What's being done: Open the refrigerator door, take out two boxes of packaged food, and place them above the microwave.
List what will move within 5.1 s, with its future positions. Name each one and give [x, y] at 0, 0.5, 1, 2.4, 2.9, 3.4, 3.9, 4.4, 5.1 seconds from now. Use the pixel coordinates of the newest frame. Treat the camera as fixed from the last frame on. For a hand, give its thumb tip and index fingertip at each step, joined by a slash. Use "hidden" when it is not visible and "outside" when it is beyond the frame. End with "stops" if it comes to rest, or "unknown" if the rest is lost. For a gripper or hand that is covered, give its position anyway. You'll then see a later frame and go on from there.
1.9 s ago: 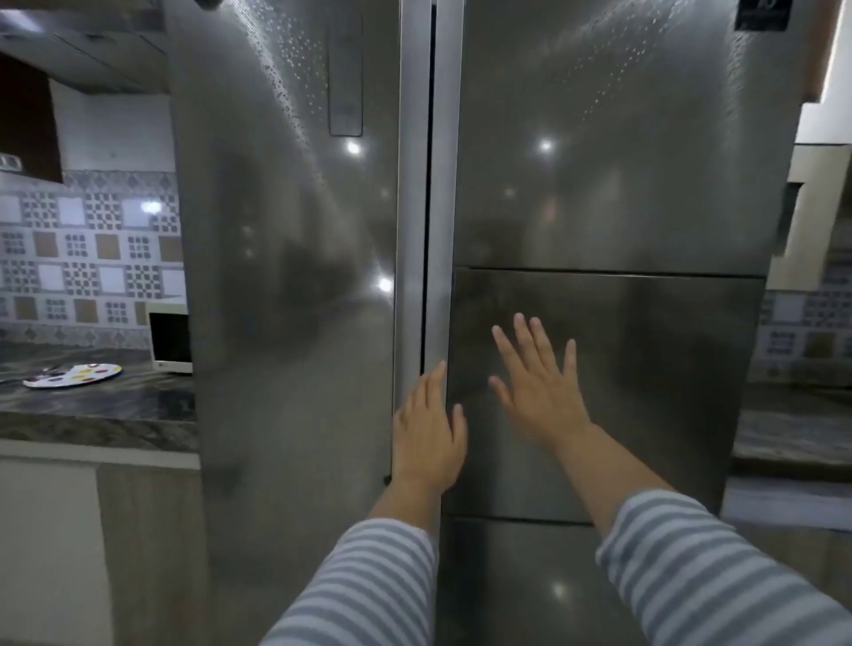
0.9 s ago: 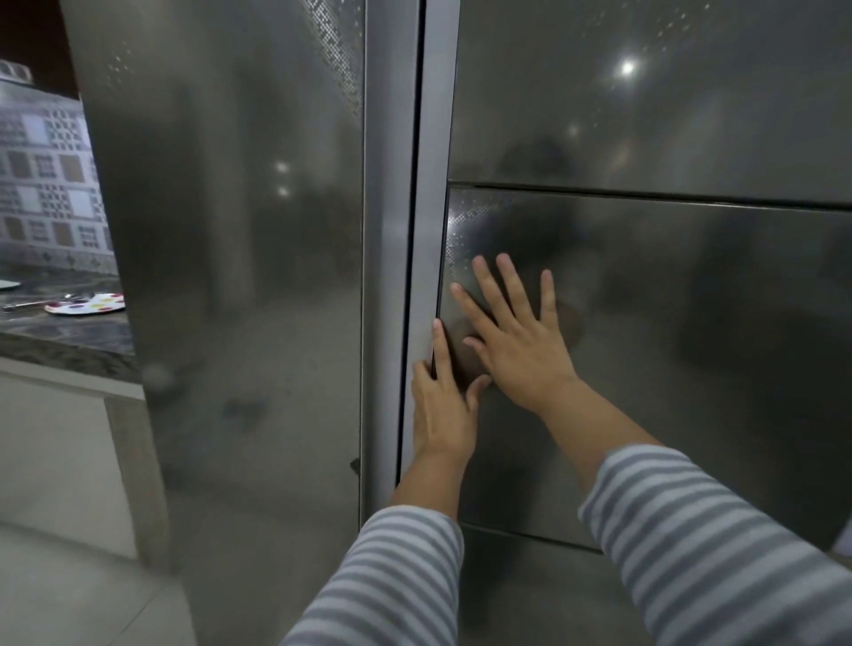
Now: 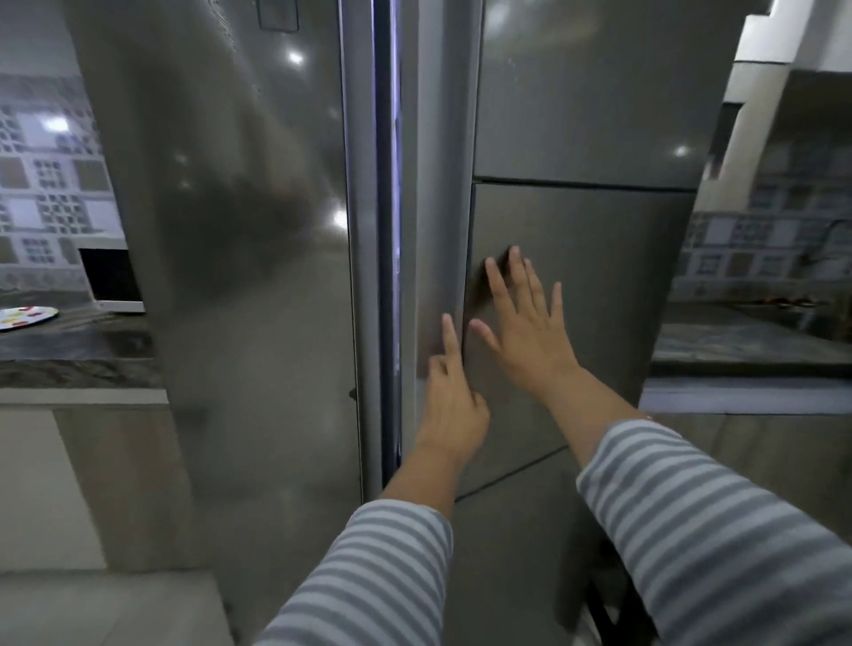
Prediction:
steel refrigerator door: [566, 313] [581, 343] [659, 352] [697, 338] stops
left hand: [468, 387]/[444, 314] [614, 436]/[506, 336] outside/[760, 385] [397, 374]/[398, 341] [452, 302]/[450, 280] [465, 255]/[461, 242] [472, 255]/[460, 233] [466, 254]/[454, 230] [467, 273]/[450, 243]
right hand: [475, 318]/[494, 258] [569, 362]/[593, 268] outside [449, 378]/[447, 343] [481, 311]/[485, 293] [495, 262]/[500, 251] [477, 246]/[488, 230] [478, 255]/[488, 232] [484, 271]/[498, 242]

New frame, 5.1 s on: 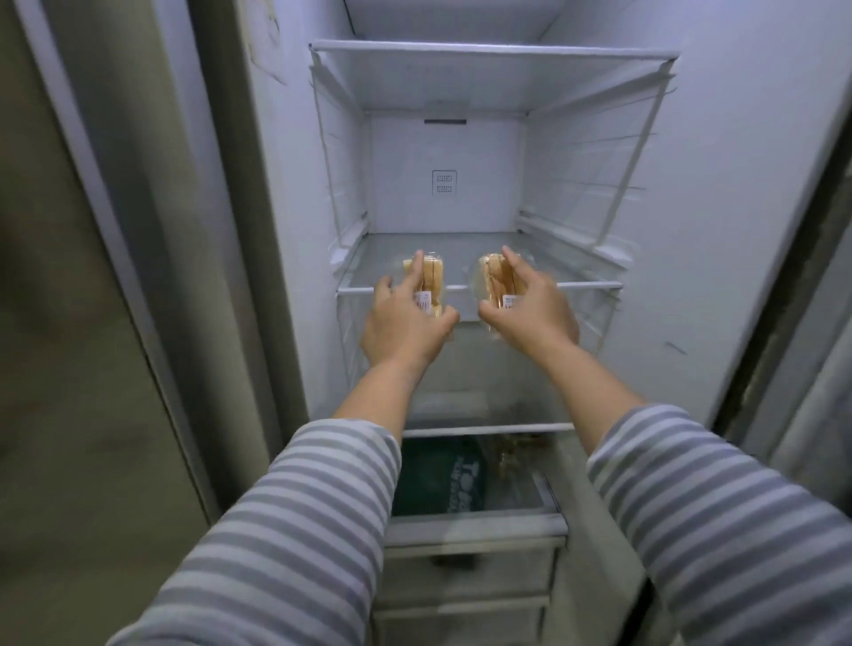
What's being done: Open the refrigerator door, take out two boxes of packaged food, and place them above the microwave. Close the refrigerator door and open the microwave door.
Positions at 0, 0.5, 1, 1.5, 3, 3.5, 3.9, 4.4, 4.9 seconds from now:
clear plastic sandwich box: [423, 284] [350, 529] outside hidden outside outside [0, 210] outside outside
clear plastic sandwich box: [499, 284] [488, 537] outside outside outside outside [32, 210] [2, 214] [2, 214]
triangular sandwich bread: [426, 282] [353, 528] outside hidden outside outside outside outside outside
left hand: [451, 307]/[417, 250] [387, 585]/[341, 467] outside unknown
right hand: [482, 301]/[507, 245] [462, 557]/[504, 452] outside unknown

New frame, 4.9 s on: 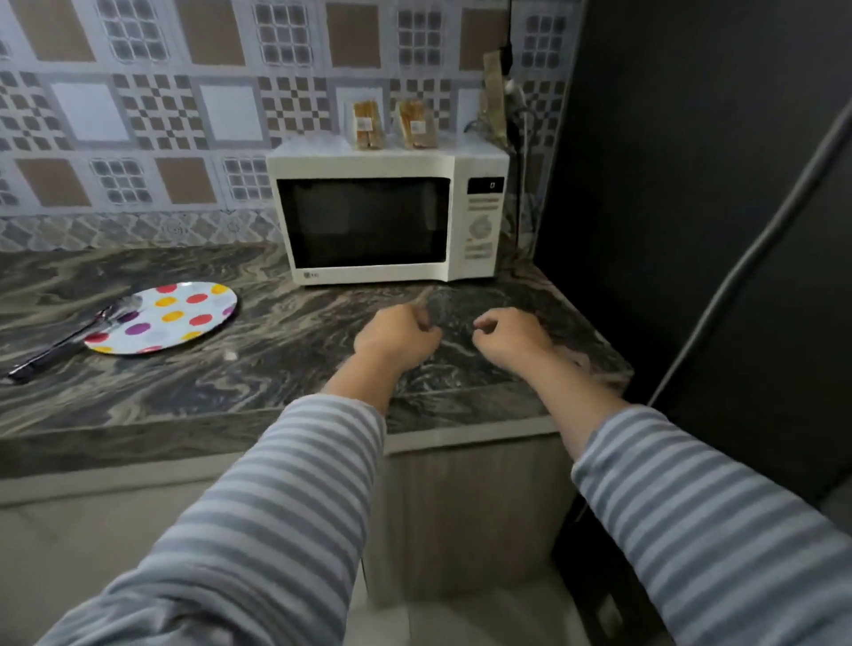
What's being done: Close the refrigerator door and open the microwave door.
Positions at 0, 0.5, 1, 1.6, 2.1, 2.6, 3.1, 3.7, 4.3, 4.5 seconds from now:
left hand: [439, 327]/[431, 324] [662, 534]/[638, 523] outside outside unknown
right hand: [473, 329]/[471, 325] [739, 558]/[712, 540] outside unknown

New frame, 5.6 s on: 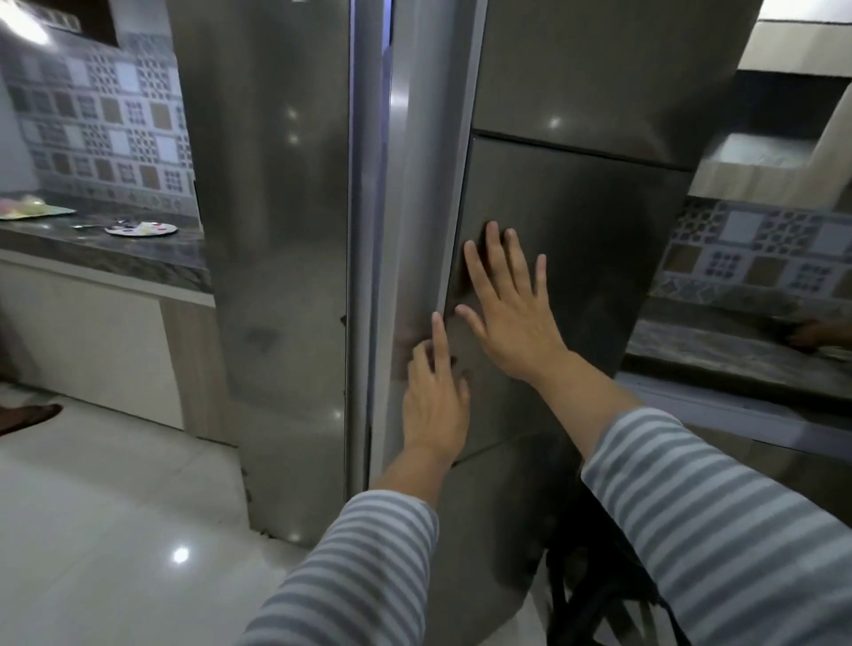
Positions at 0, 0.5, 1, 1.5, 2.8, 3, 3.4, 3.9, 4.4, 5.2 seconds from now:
steel refrigerator door: [552, 286] [529, 277] [511, 261] [504, 263] hidden hidden hidden hidden hidden hidden
left hand: [467, 370]/[437, 312] [412, 323]/[374, 276] [410, 300]/[382, 253] [401, 302]/[381, 255] [66, 327]/[75, 326] [66, 300]/[75, 300] [98, 261]/[107, 261] [166, 222]/[175, 221] [236, 187]/[243, 178] [260, 193]/[254, 179]
right hand: [457, 306]/[470, 240] [400, 273]/[401, 224] [402, 259]/[390, 226] [398, 259]/[389, 232] [111, 319]/[102, 324] [110, 298]/[103, 303] [132, 261]/[126, 265] [192, 223]/[190, 226] [256, 187]/[264, 183] [268, 178]/[276, 179]

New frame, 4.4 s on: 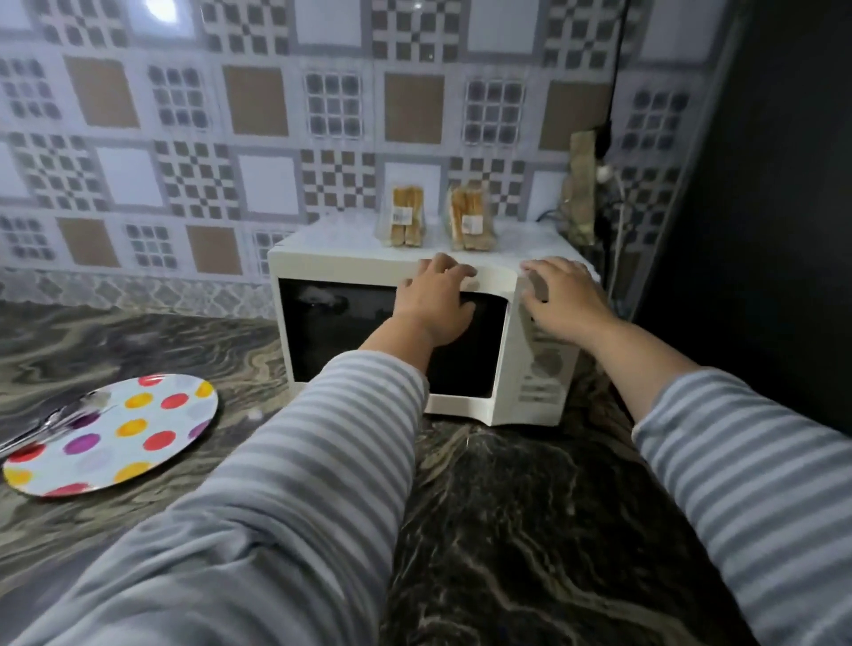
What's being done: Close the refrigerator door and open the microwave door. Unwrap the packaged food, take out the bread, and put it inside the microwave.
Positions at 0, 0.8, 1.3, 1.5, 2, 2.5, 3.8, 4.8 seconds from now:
white microwave door with dark window: [386, 333] [388, 333] [390, 333] [386, 340] [383, 349] [325, 403] [225, 421] [225, 421]
left hand: [471, 299]/[472, 263] [531, 304]/[476, 252] [534, 305]/[476, 248] [537, 321]/[477, 265] [492, 350]/[433, 261] [375, 429]/[332, 301] [401, 269]/[396, 247] [425, 215]/[396, 181]
right hand: [522, 287]/[522, 266] [539, 253]/[532, 245] [543, 254]/[533, 247] [543, 255]/[535, 248] [493, 282]/[501, 264] [360, 316]/[375, 331] [438, 304]/[442, 288] [442, 221]/[476, 181]

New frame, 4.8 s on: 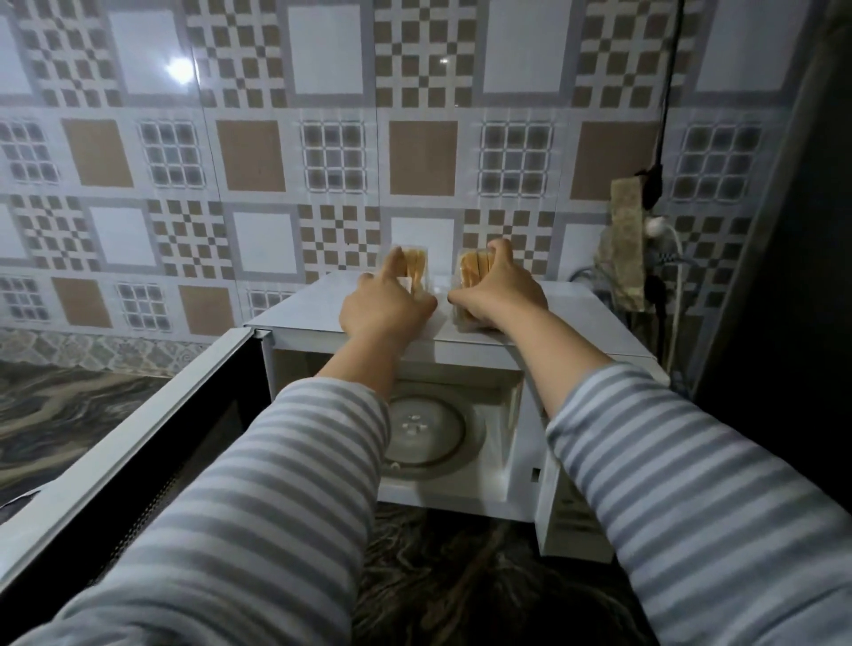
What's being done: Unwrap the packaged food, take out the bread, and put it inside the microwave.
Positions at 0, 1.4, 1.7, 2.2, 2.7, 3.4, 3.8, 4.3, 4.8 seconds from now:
clear plastic sandwich box: [410, 272] outside outside outside outside outside [334, 619] [314, 600] [309, 612]
clear plastic sandwich box: [474, 277] outside outside stops
triangular sandwich bread: [413, 269] outside outside outside outside outside outside outside [375, 618]
left hand: [428, 287]/[394, 245] outside outside outside outside outside/[252, 625] [296, 627]/[278, 554] [280, 597]/[279, 545] [276, 554]/[274, 555]
right hand: [450, 294]/[494, 244] outside/[545, 616] outside outside outside outside/[387, 595] outside/[349, 638] outside/[343, 640] [339, 628]/[382, 610]

